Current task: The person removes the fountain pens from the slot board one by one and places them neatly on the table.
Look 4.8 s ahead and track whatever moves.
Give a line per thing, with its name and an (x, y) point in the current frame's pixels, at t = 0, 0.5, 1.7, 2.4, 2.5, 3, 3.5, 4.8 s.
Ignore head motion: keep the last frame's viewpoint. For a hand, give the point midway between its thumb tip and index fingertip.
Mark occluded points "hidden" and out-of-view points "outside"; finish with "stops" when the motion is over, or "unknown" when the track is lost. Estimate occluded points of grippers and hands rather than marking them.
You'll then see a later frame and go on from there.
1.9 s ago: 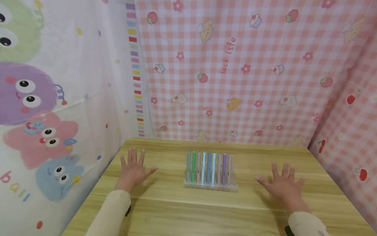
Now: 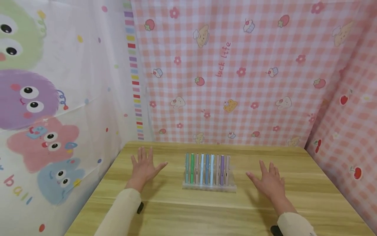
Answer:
gray-teal fountain pen: (187, 168) (187, 168) (187, 168) (187, 168) (187, 168) (187, 169) (187, 169) (175, 161)
left hand: (159, 153) (162, 149) (177, 159) (183, 167) (183, 168) (186, 170) (187, 170) (176, 160)
right hand: (250, 164) (248, 164) (233, 181) (232, 183) stops

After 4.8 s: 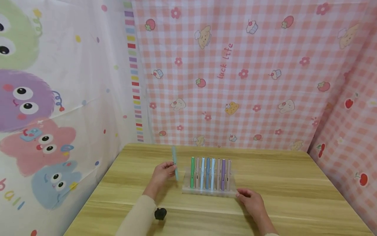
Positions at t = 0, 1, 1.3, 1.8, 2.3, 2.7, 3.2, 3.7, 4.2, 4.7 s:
gray-teal fountain pen: (175, 164) (168, 174) (167, 176) (166, 178) (166, 180) (166, 181) (168, 181) (167, 182) (167, 182) (171, 176)
left hand: (176, 163) (170, 173) (169, 175) (169, 177) (169, 178) (168, 180) (169, 180) (170, 181) (170, 180) (172, 171)

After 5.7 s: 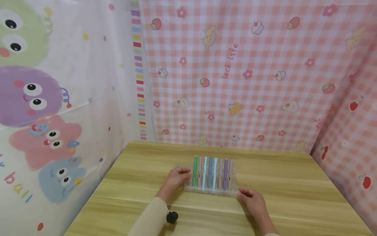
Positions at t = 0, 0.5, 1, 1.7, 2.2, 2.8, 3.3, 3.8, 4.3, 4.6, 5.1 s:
green fountain pen: (194, 171) (195, 171) (195, 171) (194, 167) (192, 164) (176, 157) (171, 161) (166, 166) (165, 171) (165, 174) (166, 175)
left hand: (190, 170) (194, 173) (194, 172) (193, 167) (190, 163) (176, 156) (170, 160) (166, 164) (166, 169) (166, 171) (167, 173)

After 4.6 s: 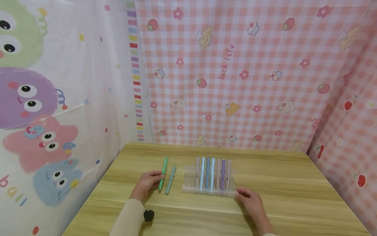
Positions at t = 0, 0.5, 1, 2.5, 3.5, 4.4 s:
left hand: (164, 172) (165, 174) (165, 175) (164, 175) (175, 165) (182, 166)

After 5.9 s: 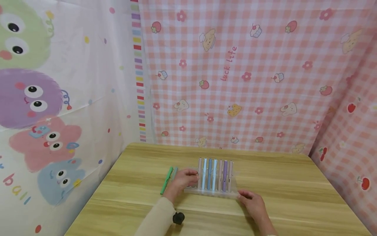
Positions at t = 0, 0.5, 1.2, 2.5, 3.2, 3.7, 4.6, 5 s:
pale pink fountain pen: (199, 174) (199, 174) (197, 169) (184, 164) (167, 164) (160, 170) (160, 176) (161, 177)
left hand: (197, 173) (199, 175) (196, 169) (184, 162) (168, 163) (161, 169) (162, 175) (162, 175)

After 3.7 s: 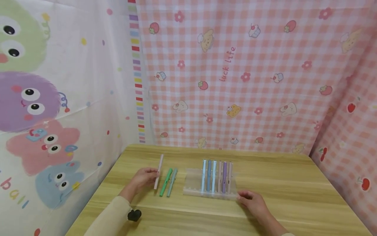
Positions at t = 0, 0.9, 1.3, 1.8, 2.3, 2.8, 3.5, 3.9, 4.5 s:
pale pink fountain pen: (159, 172) (160, 178) (160, 179) (161, 181) (160, 182) stops
left hand: (160, 170) (161, 176) (161, 176) (162, 178) (162, 180) (159, 180) (162, 173) (171, 169) (185, 169)

